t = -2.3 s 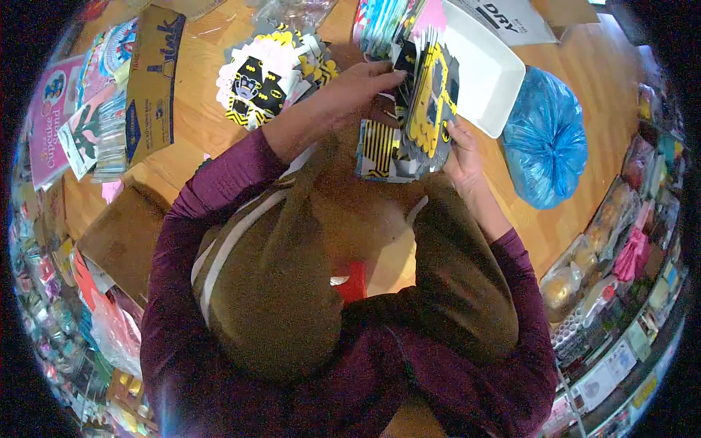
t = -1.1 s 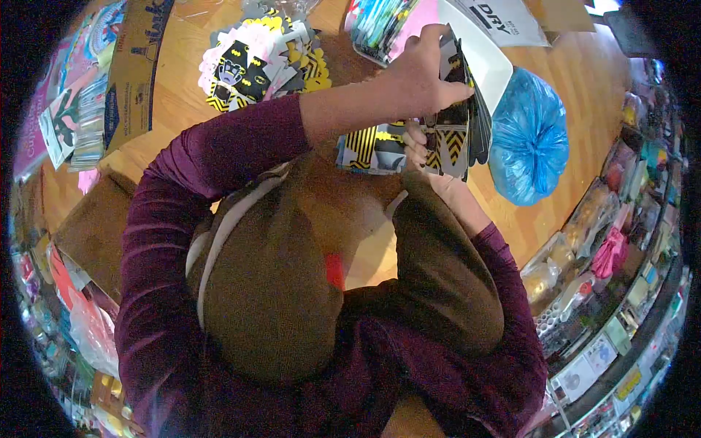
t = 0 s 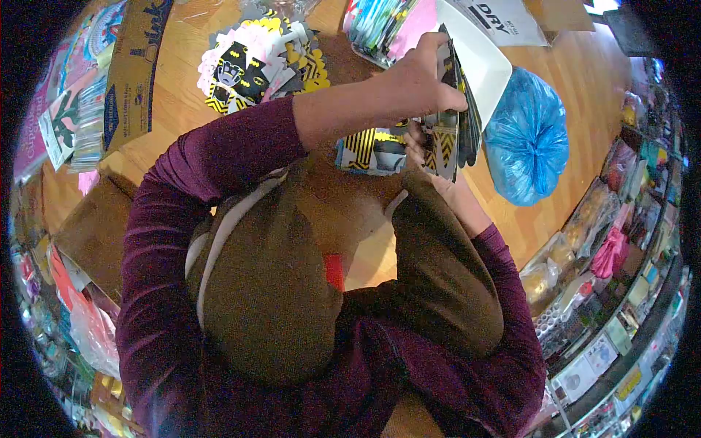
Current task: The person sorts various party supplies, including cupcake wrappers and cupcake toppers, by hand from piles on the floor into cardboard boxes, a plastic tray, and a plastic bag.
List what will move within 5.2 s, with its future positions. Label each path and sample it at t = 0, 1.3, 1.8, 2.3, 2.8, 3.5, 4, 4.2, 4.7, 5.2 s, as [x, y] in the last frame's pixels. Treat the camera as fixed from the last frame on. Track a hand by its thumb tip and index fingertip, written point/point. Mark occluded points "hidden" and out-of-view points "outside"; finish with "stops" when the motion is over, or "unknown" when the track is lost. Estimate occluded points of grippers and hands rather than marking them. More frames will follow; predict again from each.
grey and yellow scalloped Batman popcorn boxes: [467, 109] [435, 102] [406, 163] [475, 156] [499, 114] [508, 82] [441, 34] [423, 28] [428, 22] outside
yellow-striped grey Batman treat boxes: [455, 115] [411, 78] [391, 115] [360, 58] [382, 38] [334, 32] [319, 33] [316, 37] [342, 43] [387, 61]
black Batman face treat box: [440, 137] hidden hidden hidden hidden hidden hidden hidden hidden [326, 28]
left hand: [465, 105]/[445, 47] [416, 102]/[419, 107] [400, 129]/[397, 141] [337, 52]/[350, 58] [369, 58]/[376, 63] [304, 21]/[325, 25] [283, 20]/[304, 22] [281, 23]/[303, 25] [308, 30]/[328, 35] [342, 43]/[355, 49]
right hand: [447, 116]/[422, 118] [441, 114]/[475, 86] [433, 137]/[428, 107] [498, 169]/[510, 168] [482, 145]/[503, 133] [503, 94]/[510, 88] [422, 45]/[444, 47] [405, 44]/[430, 45] [417, 54]/[431, 51] [420, 84]/[419, 67]

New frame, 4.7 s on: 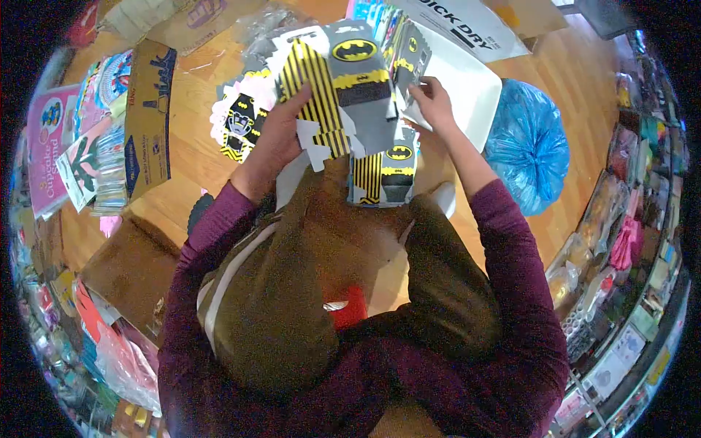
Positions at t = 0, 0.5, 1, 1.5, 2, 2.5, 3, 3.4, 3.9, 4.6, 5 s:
yellow-striped grey Batman treat boxes: [337, 93] [380, 104] [447, 98] [407, 109] [401, 120] [391, 120] [389, 128] [413, 115] [457, 101] [385, 180] [385, 163]
black Batman face treat box: hidden [321, 79] [355, 105] [344, 114] [332, 118] [340, 127] [340, 124] [361, 114] [371, 115] [355, 199] hidden
left hand: [305, 85]/[324, 87] [338, 93]/[351, 96] [337, 95]/[346, 93] [352, 112]/[353, 104] [352, 109]/[356, 109] [360, 114]/[364, 112] [351, 112]/[358, 108] [357, 130]/[356, 116] [347, 123]/[355, 109] [371, 184]/[375, 177] [363, 164]/[355, 160]
right hand: [408, 88]/[421, 82] [412, 120]/[410, 104] [468, 120]/[466, 104] [444, 123]/[445, 110] [449, 123]/[449, 114] [432, 127]/[431, 119] [426, 140]/[424, 131] [441, 135]/[439, 122] [479, 127]/[477, 110] [408, 198]/[404, 189] [418, 169]/[427, 157]

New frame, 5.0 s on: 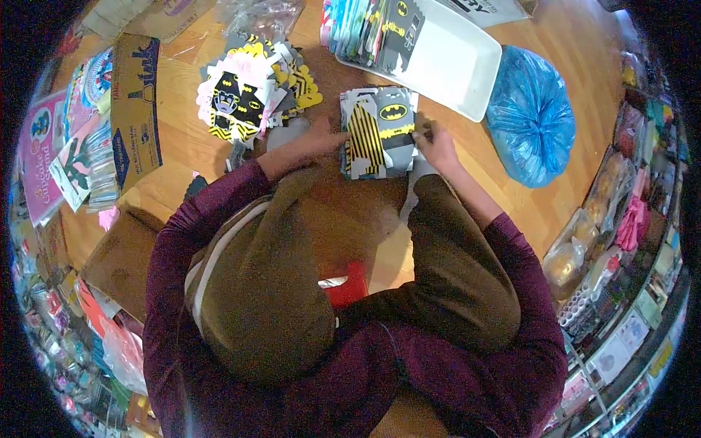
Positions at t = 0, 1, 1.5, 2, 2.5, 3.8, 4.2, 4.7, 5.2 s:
black Batman face treat box: [235, 106] [235, 102] [234, 110] [217, 88] [371, 131] [361, 144] stops
pink striped scalloped popcorn box: hidden hidden hidden hidden [234, 95] [242, 102] [252, 92] [315, 82] [297, 85]
pink striped treat box: hidden hidden hidden hidden hidden [290, 105] [317, 81] [406, 81] [410, 93]
left hand: [354, 133]/[346, 129] [249, 114]/[209, 93] [238, 114]/[205, 97] [202, 91]/[206, 83] [341, 154]/[351, 134] [233, 108]/[217, 98] [232, 91]/[238, 84] [274, 77]/[286, 73] [263, 81]/[272, 75]
right hand: [414, 136]/[424, 124] [431, 134]/[434, 125] [432, 132]/[434, 124] [442, 120]/[440, 120] [403, 138]/[401, 135] [422, 141]/[425, 141] [426, 126]/[428, 130] [423, 95]/[418, 86] [449, 99]/[445, 93]

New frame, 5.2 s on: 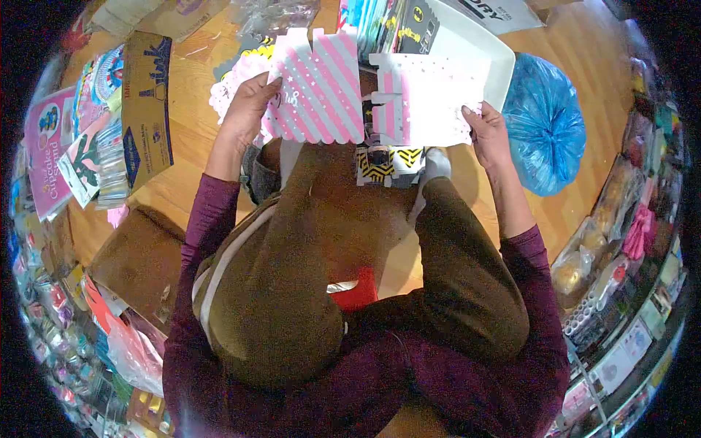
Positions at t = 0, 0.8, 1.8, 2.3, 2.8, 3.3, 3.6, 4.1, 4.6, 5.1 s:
pink striped scalloped popcorn box: [314, 90] [307, 84] [367, 139] [445, 76] [443, 87] [456, 89] [461, 87] [479, 85] [475, 85] [473, 85]
pink striped treat box: [427, 101] [404, 150] [393, 144] [387, 140] [387, 140] [387, 140] [387, 140] hidden hidden hidden
pink striped treat box: hidden hidden [248, 98] [248, 99] [256, 112] [238, 120] [237, 114] [383, 145] [381, 144] [385, 158]
left hand: [280, 84]/[288, 78] [272, 82]/[278, 70] [344, 114]/[347, 116] [258, 119]/[227, 91] [248, 127]/[239, 116] [232, 122]/[229, 102] [240, 117]/[237, 102] [356, 146]/[362, 142] [366, 152]/[349, 156] [267, 107]/[239, 90]
right hand: [465, 108]/[460, 101] [424, 133]/[429, 125] [417, 129]/[399, 112] [459, 112]/[459, 110] [465, 113]/[464, 106] [476, 115]/[475, 107] [479, 114]/[478, 106] [495, 110]/[493, 103] [489, 112]/[488, 108] [490, 111]/[487, 109]

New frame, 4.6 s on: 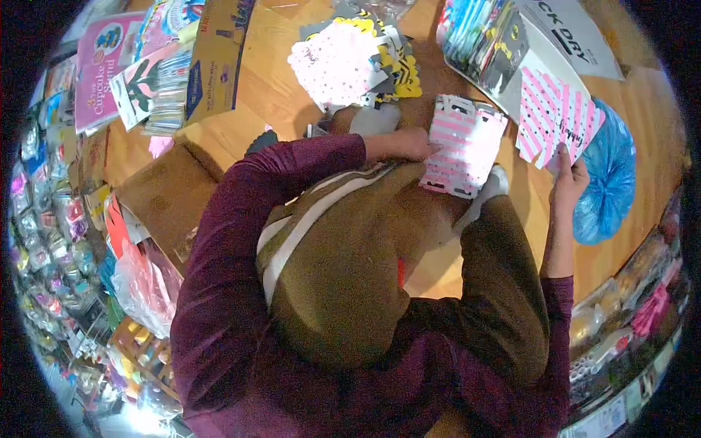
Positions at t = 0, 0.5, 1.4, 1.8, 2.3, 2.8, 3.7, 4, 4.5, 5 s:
pink striped scalloped popcorn box: [556, 118] [555, 118] [556, 109] [531, 96] [533, 99] [568, 125] hidden hidden hidden hidden
pink striped scalloped popcorn box: [334, 66] [335, 58] [445, 72] [508, 83] [472, 113] [530, 121] [532, 121] [533, 120] [538, 123] [579, 125]
pink striped treat box: hidden hidden [338, 62] [338, 62] [338, 62] [336, 64] [317, 47] [305, 31] [235, 27] [444, 108]
left hand: [437, 149]/[418, 149] [351, 78]/[326, 53] [417, 81]/[444, 77] [493, 143]/[519, 139] [488, 121]/[513, 99] [359, 103]/[347, 48] [282, 38]/[291, 37] [270, 31]/[282, 29] [238, 21]/[254, 18] [407, 79]/[418, 72]
right hand: [562, 148]/[562, 144] [563, 147]/[561, 145] [569, 138]/[567, 127] [528, 134]/[522, 120] [522, 147]/[518, 124] [553, 150]/[550, 135] [553, 151]/[551, 135] [554, 150]/[552, 135] [558, 154]/[556, 137] [590, 157]/[590, 142]

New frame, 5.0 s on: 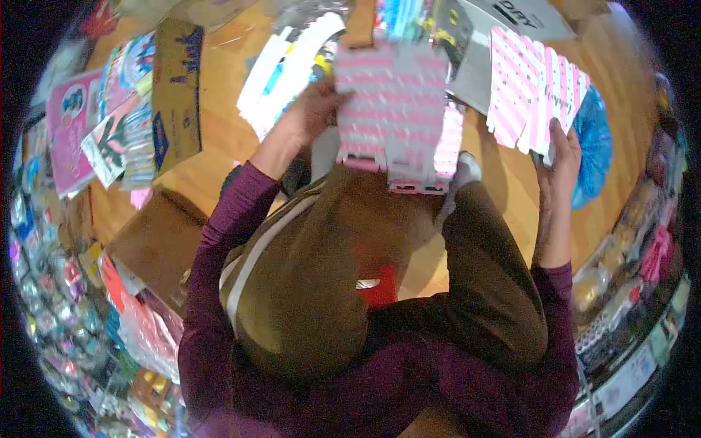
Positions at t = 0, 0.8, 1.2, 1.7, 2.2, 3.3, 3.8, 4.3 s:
pink striped scalloped popcorn box: [536, 93] [527, 100] [517, 95] [510, 92] [519, 96] [503, 94] stops
pink striped treat box: [390, 112] [422, 145] stops
white paper strips and scalloped wrappers: [279, 71] [279, 71] [284, 60] [280, 59] [231, 92] [267, 110] [268, 104] [279, 81]
pink patterned cupcake wrapper: hidden [268, 149] [268, 149] [268, 149] [268, 149] [256, 122] [256, 104] hidden
left hand: [349, 91]/[359, 82] [378, 120]/[367, 114] [281, 97]/[241, 74] [278, 83]/[266, 73] [214, 100]/[215, 93] [267, 123]/[254, 124] [270, 122]/[256, 121] [274, 103]/[243, 63]
right hand: [553, 122]/[550, 108] [548, 128]/[544, 116] [540, 124]/[536, 110] [534, 118]/[530, 105] [541, 124]/[538, 112] [528, 120]/[523, 108] stops

